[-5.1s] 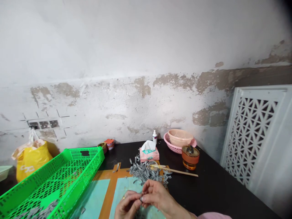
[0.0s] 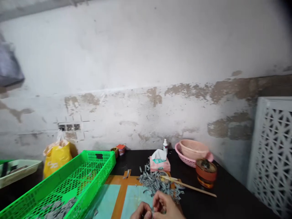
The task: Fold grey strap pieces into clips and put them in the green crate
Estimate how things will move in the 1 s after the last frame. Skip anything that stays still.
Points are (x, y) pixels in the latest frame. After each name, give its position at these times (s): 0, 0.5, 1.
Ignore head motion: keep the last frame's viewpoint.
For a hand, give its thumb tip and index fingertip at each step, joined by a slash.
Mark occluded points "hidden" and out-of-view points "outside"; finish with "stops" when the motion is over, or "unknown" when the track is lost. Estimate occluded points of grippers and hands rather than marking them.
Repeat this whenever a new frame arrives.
right hand: (156, 218)/(155, 207) (157, 198)/(155, 198) (153, 197)/(153, 200)

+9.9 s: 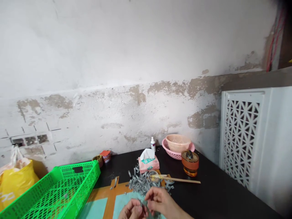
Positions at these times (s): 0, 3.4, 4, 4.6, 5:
small grey strap piece: (144, 203) (145, 210) (144, 209) (145, 211) (146, 217)
right hand: (146, 208)/(145, 202) (146, 213)/(150, 206) (145, 213)/(150, 203) (146, 212)/(149, 205) (145, 218)/(149, 211)

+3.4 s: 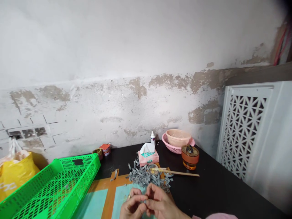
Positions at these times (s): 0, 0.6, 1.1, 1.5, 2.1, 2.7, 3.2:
small grey strap piece: (146, 201) (144, 200) (145, 202) (146, 208) (146, 207) (145, 203) (145, 201)
left hand: (145, 205)/(147, 201) (145, 202)/(142, 202) (145, 200)/(143, 205) (147, 209)/(145, 212) (148, 208)/(145, 212) (146, 206)/(144, 208) (142, 200)/(142, 199)
right hand: (147, 205)/(150, 198) (146, 204)/(150, 195) (146, 203)/(150, 197) (145, 209)/(149, 202) (146, 209)/(147, 205) (147, 206)/(149, 202) (146, 201)/(148, 199)

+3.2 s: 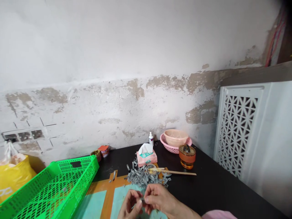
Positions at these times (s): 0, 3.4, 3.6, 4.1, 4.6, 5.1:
small grey strap piece: hidden hidden hidden (148, 193) (142, 200) (145, 206)
left hand: (140, 200)/(140, 199) (85, 193)/(82, 190) (129, 205)/(128, 202) (140, 204)/(139, 208) (141, 202)/(139, 198) (145, 206)/(143, 205)
right hand: (144, 201)/(146, 199) (150, 196)/(151, 192) (154, 198)/(153, 197) (148, 193)/(148, 185) (144, 204)/(143, 200) (147, 208)/(146, 206)

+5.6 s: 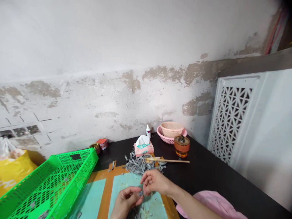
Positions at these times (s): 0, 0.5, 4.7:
right hand: (143, 197)/(141, 185) (145, 188)/(141, 186) (140, 194)/(141, 187)

